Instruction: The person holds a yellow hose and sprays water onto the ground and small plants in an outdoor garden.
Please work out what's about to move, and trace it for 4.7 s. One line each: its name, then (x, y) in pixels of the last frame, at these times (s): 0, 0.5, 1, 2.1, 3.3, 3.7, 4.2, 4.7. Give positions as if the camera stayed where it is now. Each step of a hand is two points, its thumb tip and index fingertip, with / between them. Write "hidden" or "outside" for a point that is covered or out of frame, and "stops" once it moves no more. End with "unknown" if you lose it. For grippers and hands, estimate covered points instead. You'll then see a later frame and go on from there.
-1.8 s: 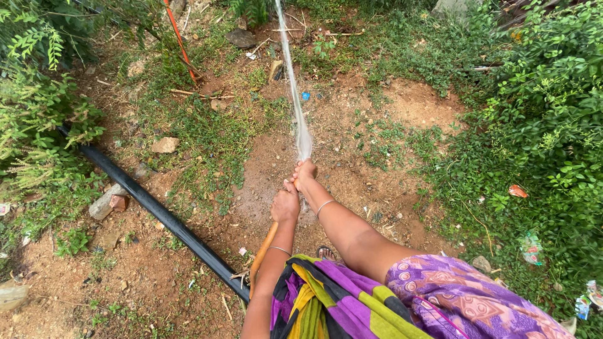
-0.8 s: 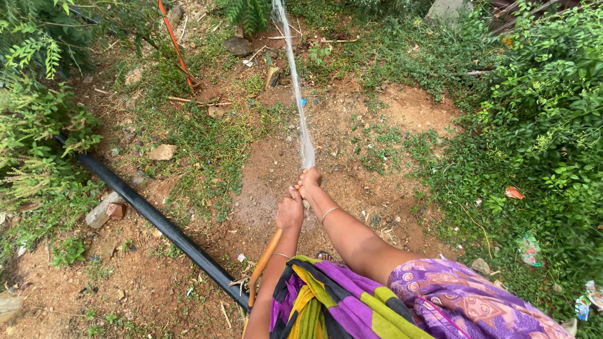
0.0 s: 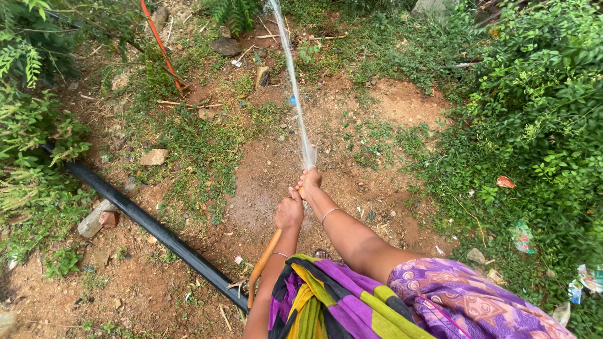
right hand: (313, 166)/(305, 172) (315, 167)/(310, 173) (324, 171)/(317, 178) (322, 172)/(315, 176) (318, 172)/(308, 179) (316, 173)/(305, 180) (317, 172)/(306, 175) (302, 166)/(293, 174)

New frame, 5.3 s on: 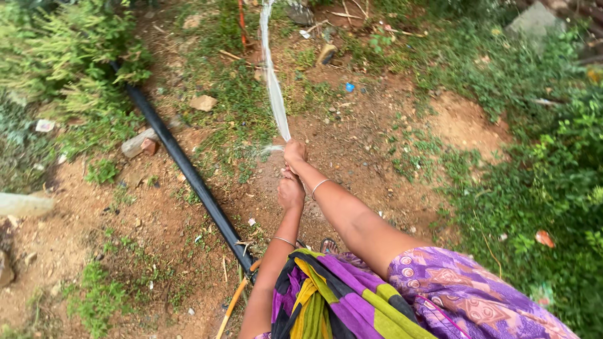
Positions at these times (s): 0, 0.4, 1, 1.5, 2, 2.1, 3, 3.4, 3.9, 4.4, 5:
yellow-orange garden hose: (247, 278) (249, 276) (248, 270) (246, 264) (226, 239) (227, 237) (255, 247) (257, 230) (250, 224) (248, 219) (249, 218)
left hand: (285, 167)/(293, 183) (276, 172)/(286, 186) (255, 145)/(270, 159) (259, 145)/(273, 157) (234, 89)/(251, 109) (230, 87)/(248, 106) (276, 123)/(276, 143) (270, 130)/(268, 149) (249, 133)/(256, 152) (248, 135)/(255, 155) (246, 144)/(251, 163)
right hand: (292, 139)/(285, 153) (281, 145)/(276, 157) (260, 111)/(256, 123) (269, 113)/(267, 121) (248, 56)/(242, 66) (242, 53)/(237, 63) (265, 77)/(261, 89) (261, 85)/(256, 94) (248, 85)/(243, 96) (256, 87)/(249, 97) (254, 99)/(248, 107)

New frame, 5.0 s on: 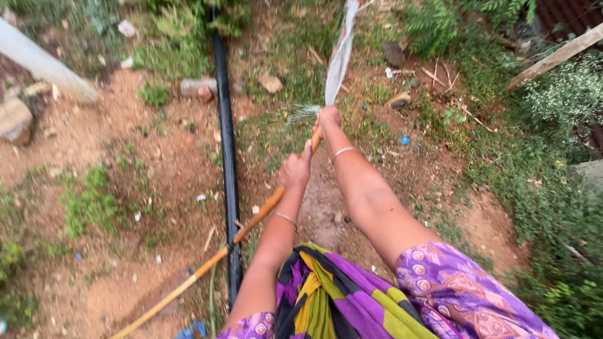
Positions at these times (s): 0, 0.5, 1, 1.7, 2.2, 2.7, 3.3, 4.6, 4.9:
left hand: (309, 142)/(300, 160) (304, 139)/(299, 158) (307, 140)/(301, 158) (313, 145)/(302, 162) (312, 146)/(301, 162) (311, 148)/(301, 167) (311, 149)/(299, 169) (307, 154)/(296, 173) (309, 154)/(301, 170)
right hand: (331, 109)/(322, 113) (323, 102)/(315, 109) (326, 102)/(317, 110) (334, 109)/(322, 118) (334, 111)/(321, 120) (334, 114)/(321, 120) (334, 115)/(321, 122) (325, 117)/(313, 124) (330, 118)/(318, 125)

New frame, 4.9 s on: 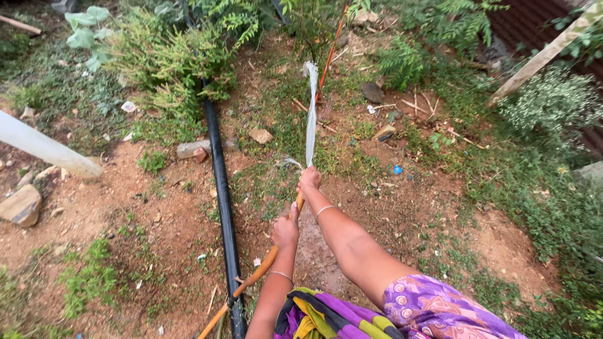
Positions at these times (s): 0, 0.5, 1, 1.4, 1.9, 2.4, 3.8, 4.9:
yellow-orange garden hose: (266, 265) (259, 267) (259, 263) (259, 261) (258, 264) (258, 266) (260, 272) (261, 276)
left hand: (295, 204)/(291, 220) (289, 203)/(285, 219) (289, 199)/(285, 212) (292, 202)/(285, 213) (291, 203)/(285, 216) (290, 204)/(284, 217) (294, 217)/(287, 231) (296, 219)/(289, 233)
right hand: (312, 166)/(302, 174) (307, 162)/(298, 170) (311, 157)/(299, 165) (315, 162)/(304, 168) (315, 165)/(302, 173) (314, 166)/(302, 173) (317, 177)/(304, 186) (318, 180)/(306, 190)

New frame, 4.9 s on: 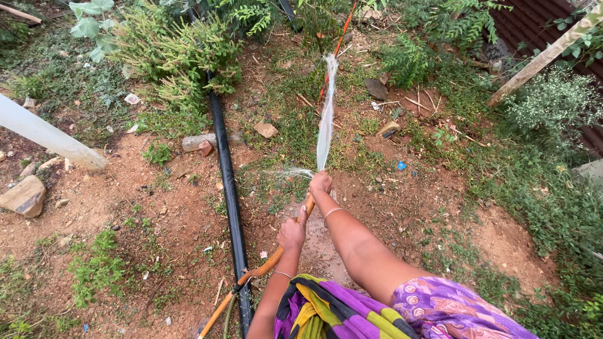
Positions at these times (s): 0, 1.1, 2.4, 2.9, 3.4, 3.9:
left hand: (305, 207)/(297, 222) (302, 207)/(294, 224) (298, 190)/(300, 208) (293, 194)/(295, 215) stops

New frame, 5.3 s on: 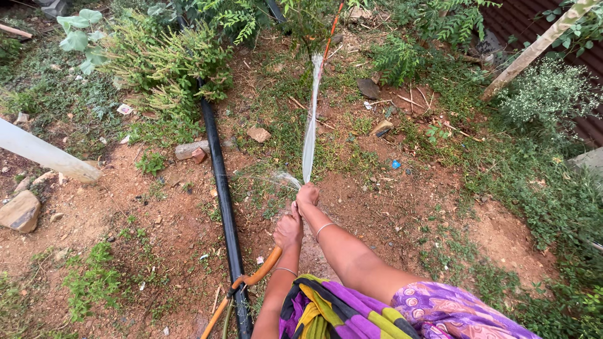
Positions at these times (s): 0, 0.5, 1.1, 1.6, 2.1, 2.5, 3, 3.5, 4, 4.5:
yellow-orange garden hose: (268, 265) (269, 266) (268, 274) (262, 278) (260, 272) (259, 274) (259, 276) stops
left hand: (295, 202)/(293, 225) (293, 205)/(294, 226) (291, 210)/(292, 232) (283, 211)/(285, 230) (281, 207)/(284, 226) (280, 209)/(283, 229) (278, 212)/(282, 231) (275, 212)/(280, 231) (278, 213)/(283, 235) (282, 217)/(285, 239)
right hand: (313, 179)/(304, 189) (312, 184)/(301, 194) (309, 183)/(303, 191) (301, 185)/(294, 195) (301, 179)/(294, 190) (301, 181)/(293, 192) (299, 182)/(292, 193) (297, 182)/(291, 194) (299, 185)/(290, 197) (305, 190)/(296, 201)

